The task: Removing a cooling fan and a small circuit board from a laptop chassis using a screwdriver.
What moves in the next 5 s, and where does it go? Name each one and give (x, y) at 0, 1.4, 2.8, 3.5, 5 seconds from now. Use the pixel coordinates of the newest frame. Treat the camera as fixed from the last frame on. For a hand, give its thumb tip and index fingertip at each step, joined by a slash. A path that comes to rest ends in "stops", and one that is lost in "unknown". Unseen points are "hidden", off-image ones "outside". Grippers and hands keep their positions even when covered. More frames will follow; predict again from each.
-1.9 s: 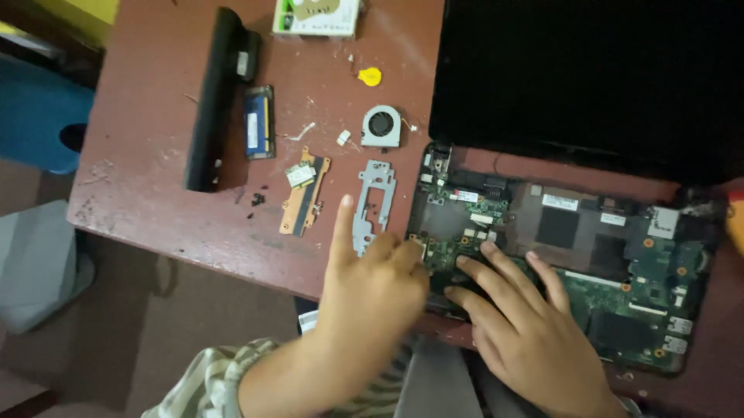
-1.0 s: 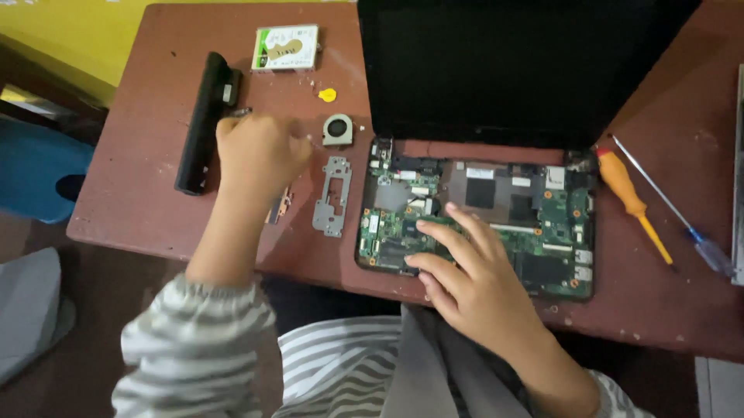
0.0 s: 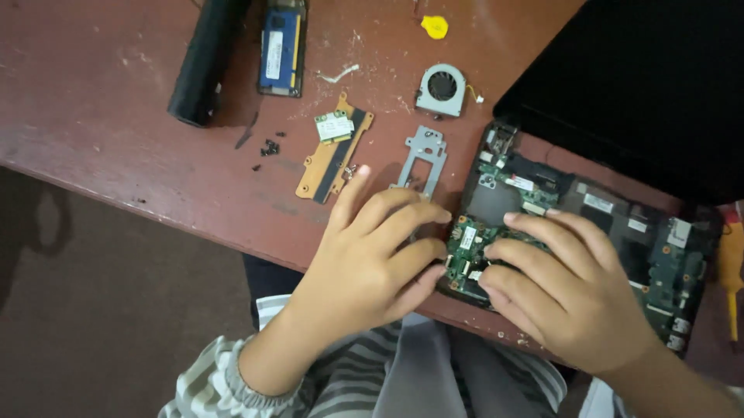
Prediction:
tiny white-labelled circuit module: (449, 261) (460, 264) (457, 263) (452, 263) (468, 264)
left hand: (445, 262)/(436, 257) (474, 255)/(459, 254) (454, 271)/(436, 257) (444, 255)/(433, 258) (467, 281)/(464, 267)
right hand: (491, 272)/(493, 283) (478, 257)/(476, 266) (458, 266)/(469, 264) (460, 261)/(464, 267) (499, 267)/(489, 269)

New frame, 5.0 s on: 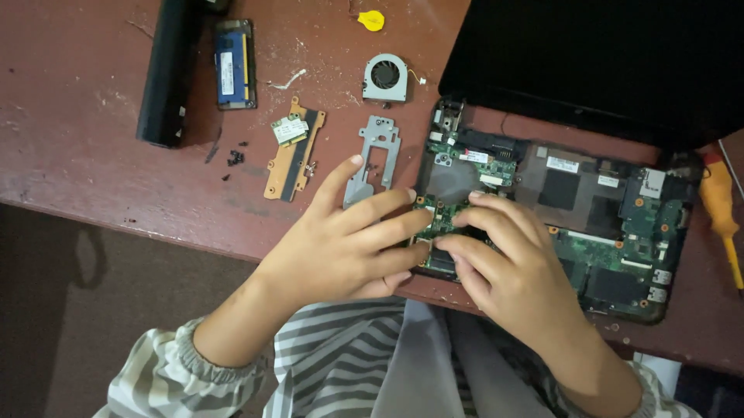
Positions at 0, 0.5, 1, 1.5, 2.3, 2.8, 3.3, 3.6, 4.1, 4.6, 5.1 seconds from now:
left hand: (417, 259)/(414, 245) (416, 268)/(416, 243) (422, 260)/(416, 248) (420, 267)/(421, 243) (426, 230)/(409, 241) (432, 225)/(406, 250) (419, 241)/(420, 239) (432, 236)/(408, 248) (410, 245)/(395, 249) (398, 254)/(397, 245) (392, 255)/(392, 239)
right hand: (457, 242)/(446, 246) (459, 246)/(444, 251) (456, 245)/(448, 251) (456, 245)/(446, 249) (455, 246)/(445, 250) (453, 247)/(455, 252) (452, 250)/(448, 249) (450, 253)/(449, 251) (453, 251)/(439, 249) (457, 250)/(432, 248) (462, 252)/(424, 251)

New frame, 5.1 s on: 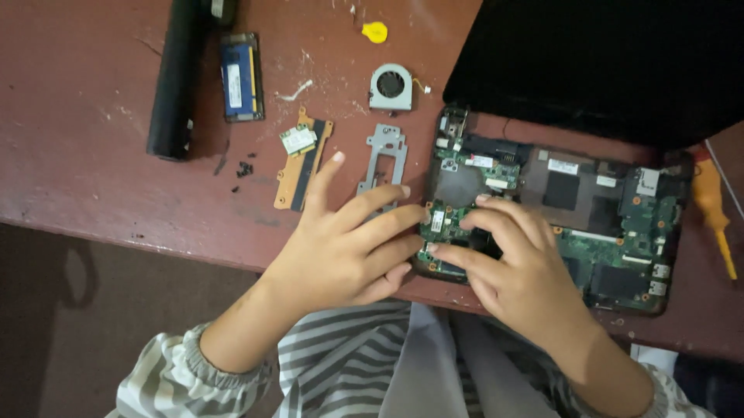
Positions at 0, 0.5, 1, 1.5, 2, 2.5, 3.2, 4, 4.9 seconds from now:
left hand: (412, 255)/(410, 240) (422, 259)/(414, 249) (419, 257)/(416, 245) (424, 252)/(426, 235) (437, 245)/(424, 239) (435, 249)/(428, 245) (433, 247)/(434, 251) (431, 244)/(432, 245) (405, 249)/(413, 248)
right hand: (473, 251)/(437, 251) (472, 246)/(457, 251) (475, 247)/(443, 251) (465, 250)/(432, 248) (469, 249)/(452, 246) (464, 252)/(451, 249) (468, 257)/(457, 246) (472, 255)/(454, 251) (465, 251)/(427, 250)

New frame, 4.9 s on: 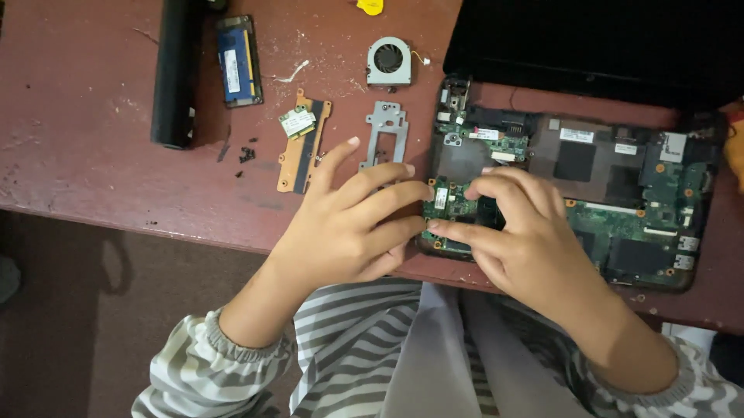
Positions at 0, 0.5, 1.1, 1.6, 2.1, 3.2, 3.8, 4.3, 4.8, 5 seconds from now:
tiny white-labelled circuit module: (427, 224) (433, 224) (432, 225) (437, 227) (431, 225) (426, 226) (428, 225) (434, 224) (441, 226) (445, 226)
left hand: (406, 224)/(416, 224) (405, 228)/(416, 222) (411, 226)/(418, 220) (430, 226)/(419, 228) (413, 218)/(418, 226) (416, 215)/(397, 229) (418, 218)/(404, 229) (424, 216)/(424, 230) (424, 214)/(431, 224) (434, 219)/(430, 223)
right hand: (473, 227)/(432, 226) (479, 223)/(446, 230) (475, 224)/(443, 229) (480, 227)/(449, 226) (474, 228)/(440, 229) (442, 222)/(446, 227) (436, 225)/(444, 223) (460, 233)/(459, 223) stops

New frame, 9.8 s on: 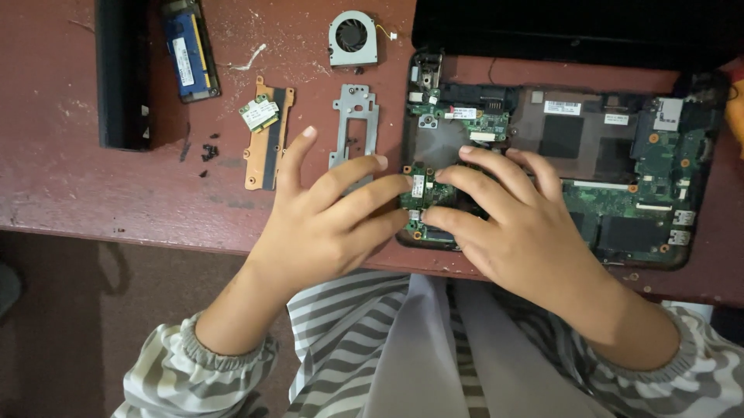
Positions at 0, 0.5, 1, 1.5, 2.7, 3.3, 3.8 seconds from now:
left hand: (406, 211)/(398, 213) (398, 211)/(401, 211) (451, 271)/(423, 223) (444, 257)/(412, 226) (460, 261)/(417, 217) (340, 73)/(362, 24) (337, 58)/(373, 16)
right hand: (456, 216)/(432, 216) (450, 220)/(436, 222) (639, 212)/(656, 200) (609, 209)/(611, 193) (506, 224)/(501, 215) (511, 236)/(503, 220) (510, 238)/(502, 223)

